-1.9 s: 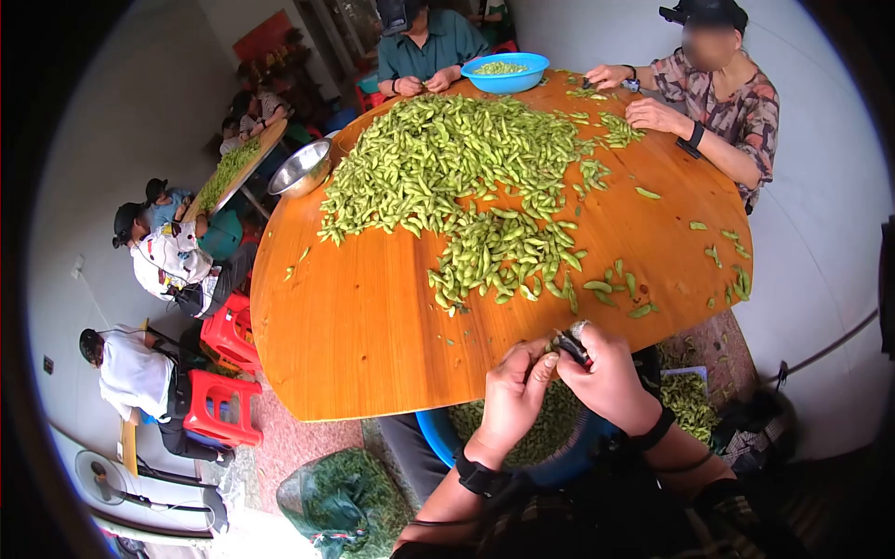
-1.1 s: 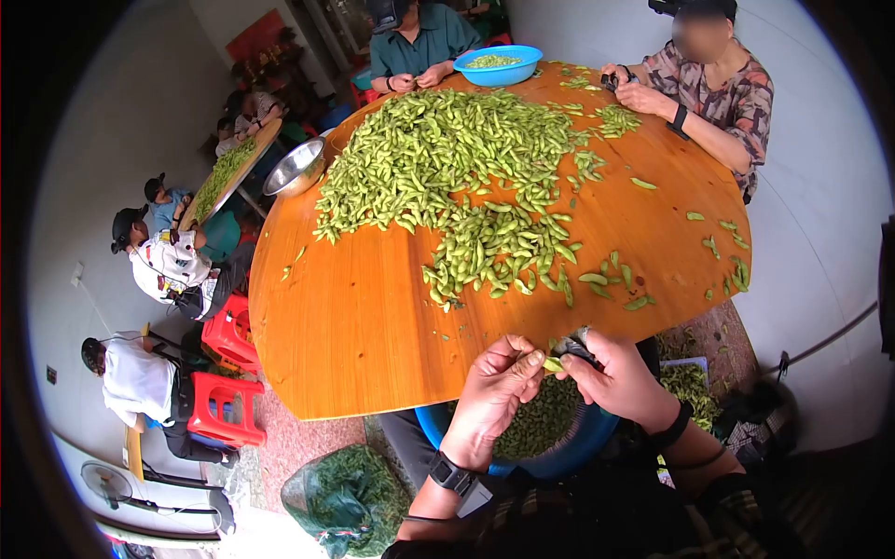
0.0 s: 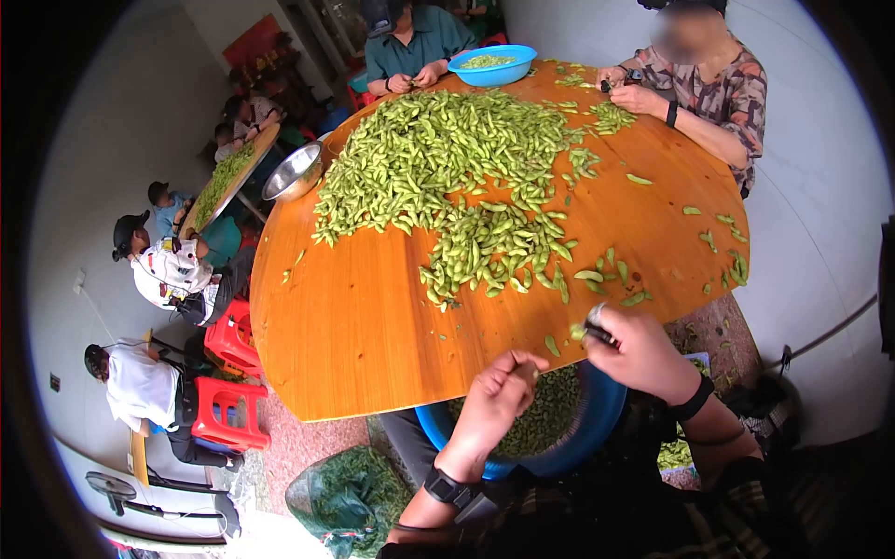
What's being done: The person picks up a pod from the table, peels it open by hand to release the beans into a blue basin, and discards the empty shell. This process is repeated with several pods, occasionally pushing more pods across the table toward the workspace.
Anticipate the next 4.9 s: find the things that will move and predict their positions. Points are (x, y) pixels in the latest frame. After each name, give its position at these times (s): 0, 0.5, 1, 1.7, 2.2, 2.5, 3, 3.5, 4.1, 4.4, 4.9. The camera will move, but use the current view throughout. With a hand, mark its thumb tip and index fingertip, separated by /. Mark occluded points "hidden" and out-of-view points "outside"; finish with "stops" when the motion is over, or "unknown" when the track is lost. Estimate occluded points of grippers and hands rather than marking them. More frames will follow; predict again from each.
small black peeling tool: (598, 333) (625, 287) (594, 299) (554, 319) (562, 330) (565, 334) (562, 331) (635, 276) (587, 322) (583, 310) (585, 306)
green soybean pod: hidden hidden (495, 288) (529, 314) (538, 328) (539, 335) (535, 334) (613, 272) hidden hidden hidden
left hand: (529, 363)/(539, 361) (496, 300)/(492, 279) (501, 297)/(497, 294) (533, 324)/(528, 302) (537, 337)/(535, 304) (540, 344)/(541, 319) (528, 330)/(534, 310) (517, 376)/(509, 365) (541, 332)/(541, 333) (558, 323)/(552, 317) (504, 280)/(498, 274)
right hand: (589, 340)/(599, 335) (624, 298)/(625, 287) (595, 310)/(584, 299) (553, 328)/(549, 330) (557, 340)/(551, 341) (558, 340)/(546, 336) (555, 338)/(543, 327) (628, 277)/(629, 283) (584, 328)/(570, 311) (579, 320)/(576, 318) (582, 314)/(576, 314)

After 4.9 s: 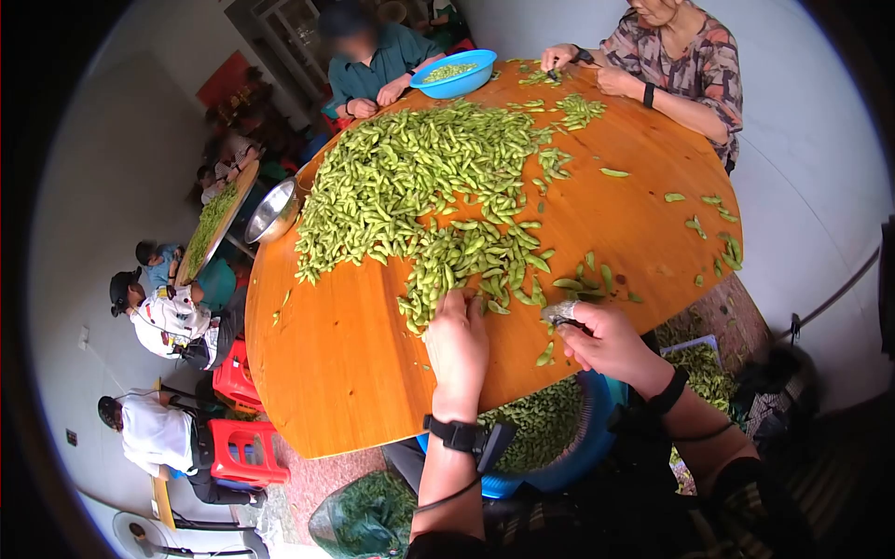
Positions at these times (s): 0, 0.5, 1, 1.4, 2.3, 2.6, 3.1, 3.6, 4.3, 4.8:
small black peeling tool: (565, 321) (546, 343) (541, 342) (534, 353) (540, 343) (536, 349) (543, 332) (523, 355) (515, 356) (536, 334)
green soybean pod: hidden (524, 341) (518, 345) (509, 347) (523, 354) (517, 346) (510, 344) (501, 347) (503, 363) (514, 344)
left hand: (478, 303)/(472, 298) (529, 351)/(522, 324) (508, 348)/(520, 329) (498, 343)/(514, 338) (518, 354)/(514, 342) (518, 354)/(523, 343) (486, 339)/(504, 327) (501, 339)/(517, 322) (491, 342)/(516, 358) (501, 352)/(516, 331)
right hand: (562, 330)/(556, 330) (545, 351)/(544, 362) (539, 351)/(531, 355) (526, 360)/(518, 350) (528, 355)/(544, 353) (522, 357)/(535, 356) (528, 348)/(543, 345) (515, 365)/(519, 354) (512, 365)/(521, 357) (523, 343)/(535, 341)

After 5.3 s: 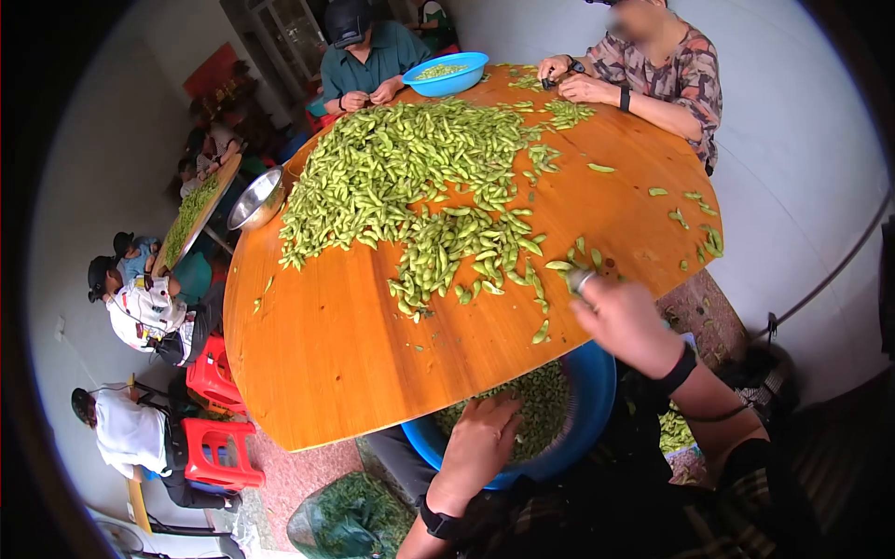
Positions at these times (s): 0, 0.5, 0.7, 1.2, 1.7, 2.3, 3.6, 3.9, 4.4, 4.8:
small black peeling tool: (580, 289) (606, 270) (599, 276) (584, 294) (554, 324) (547, 326) (532, 329) (537, 329) (613, 271) (600, 285)
green soybean pod: hidden hidden hidden (519, 279) (525, 320) (523, 326) (506, 323) (510, 326) (592, 262) hidden
left hand: (516, 417)/(523, 404) (505, 288)/(500, 276) (511, 301)/(505, 287) (512, 301)/(511, 295) (530, 332)/(525, 312) (530, 337)/(528, 321) (499, 328)/(513, 312) (496, 330)/(511, 312) (492, 357)/(486, 350) (499, 295)/(494, 295)
right hand: (577, 308)/(579, 287) (605, 281)/(619, 281) (603, 289)/(608, 286) (581, 302)/(584, 300) (553, 333)/(552, 343) (545, 335)/(535, 338) (528, 336)/(516, 327) (531, 339)/(518, 327) (610, 276)/(604, 278) (601, 296)/(584, 281)

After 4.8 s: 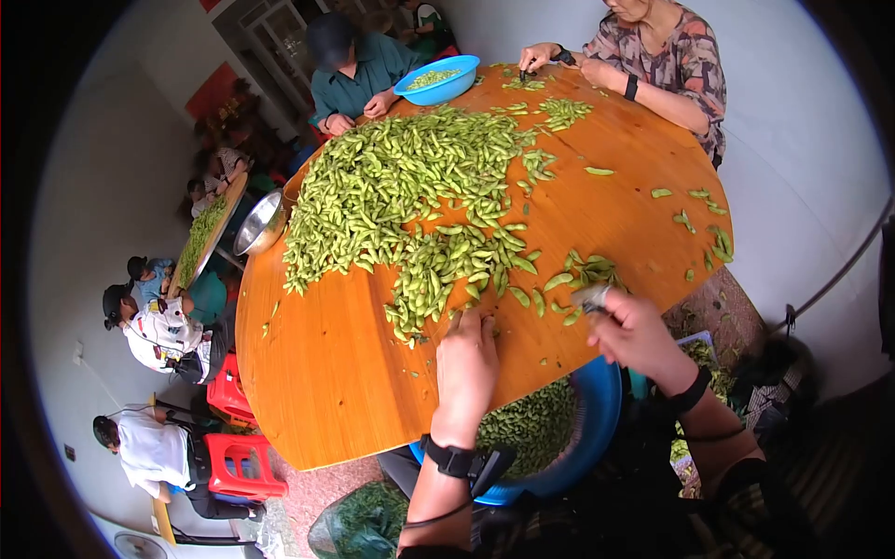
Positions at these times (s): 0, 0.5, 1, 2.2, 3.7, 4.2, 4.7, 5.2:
small black peeling tool: (594, 307) (545, 352) (541, 352) (539, 362) (534, 357) (532, 366) (530, 362) (528, 357)
left hand: (488, 322)/(484, 321) (523, 361)/(519, 333) (523, 362)/(520, 344) (506, 360)/(516, 347) (515, 365)/(509, 337) (515, 378)/(516, 340) (503, 365)/(515, 344) (495, 359)/(505, 345)
right hand: (594, 319)/(577, 303) (544, 361)/(545, 374) (541, 362)/(532, 363) (534, 374)/(526, 361) (534, 366)/(534, 376) (530, 376)/(527, 381) (528, 372)/(518, 372) (524, 371)/(509, 362)

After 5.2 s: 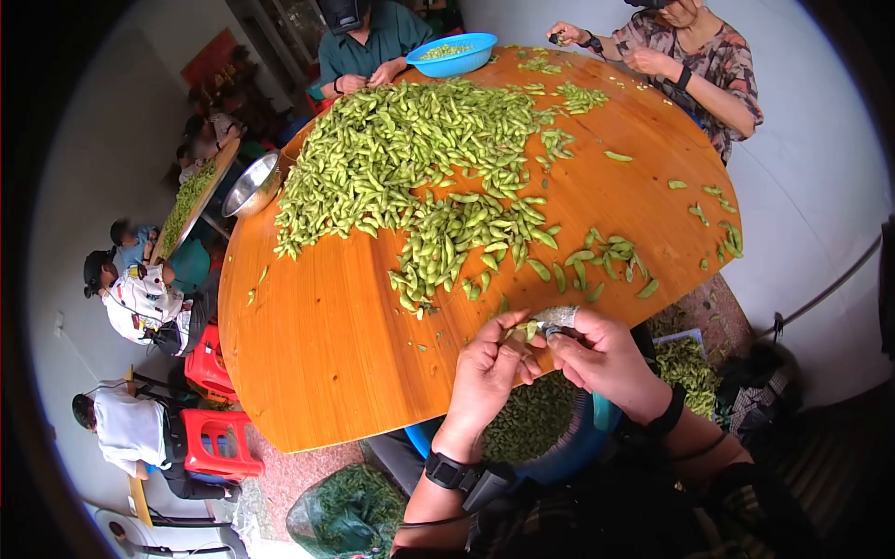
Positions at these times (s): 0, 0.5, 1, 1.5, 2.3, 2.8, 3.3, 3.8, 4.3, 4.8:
small black peeling tool: (557, 331) (564, 328) (564, 330) (614, 297) (588, 312) (608, 284) (568, 334) (563, 335) (565, 329) (575, 332)
green soybean pod: (527, 330) (545, 340) (545, 343) (592, 296) hidden hidden hidden hidden hidden hidden
green soybean pod: hidden hidden hidden (498, 327) (558, 314) (600, 284) hidden hidden hidden hidden
green soybean pod: hidden hidden hidden (507, 309) (520, 316) (528, 320) (546, 330) (539, 333) (535, 333) (544, 334)
left hand: (521, 332)/(530, 318) (534, 343)/(534, 342) (537, 347)/(539, 343) (533, 382)/(540, 376) (546, 326)/(543, 313) (538, 331)/(533, 310) (542, 339)/(537, 322) (544, 344)/(539, 334) (530, 337)/(533, 329) (532, 336)/(537, 332)
right hand: (551, 347)/(535, 336) (549, 347)/(565, 340) (550, 351)/(566, 354) (604, 307)/(621, 304) (585, 328)/(576, 300) (610, 302)/(605, 274) (571, 343)/(571, 353) (562, 345)/(551, 339) (558, 340)/(542, 340) (554, 350)/(561, 334)

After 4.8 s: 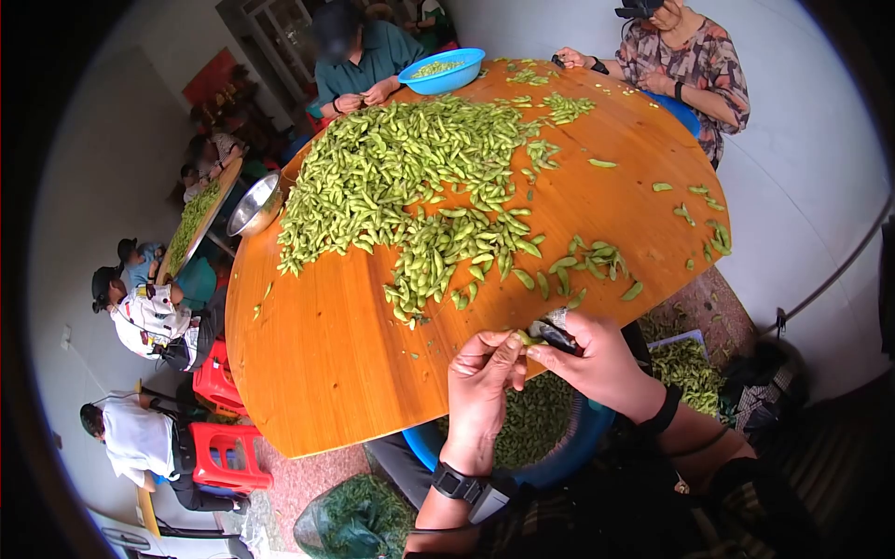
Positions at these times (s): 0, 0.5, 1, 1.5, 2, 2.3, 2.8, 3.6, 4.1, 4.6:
small black peeling tool: (552, 335) (558, 359) (616, 285) (569, 317) (549, 321) (538, 318) (538, 325) (529, 328) (550, 318) (616, 270)
green soybean pod: (523, 338) (534, 377) (597, 267) hidden hidden hidden hidden hidden hidden hidden
green soybean pod: hidden hidden hidden (550, 310) (527, 321) (517, 315) (519, 323) (510, 325) (519, 314) (595, 264)
left hand: (512, 340)/(517, 336) (525, 380)/(539, 379) (518, 282)/(529, 269) (545, 328)/(548, 294) (531, 334)/(529, 315) (515, 326)/(521, 307) (520, 329)/(526, 316) (500, 325)/(505, 316) (492, 322)/(503, 304) (501, 383)/(518, 369)
right hand: (532, 353)/(540, 338) (544, 375)/(553, 370) (615, 292)/(613, 295) (571, 326)/(565, 334) (547, 330)/(538, 333) (543, 321)/(536, 329) (538, 336)/(519, 332) (527, 337)/(518, 340) (542, 326)/(530, 312) (612, 277)/(614, 271)

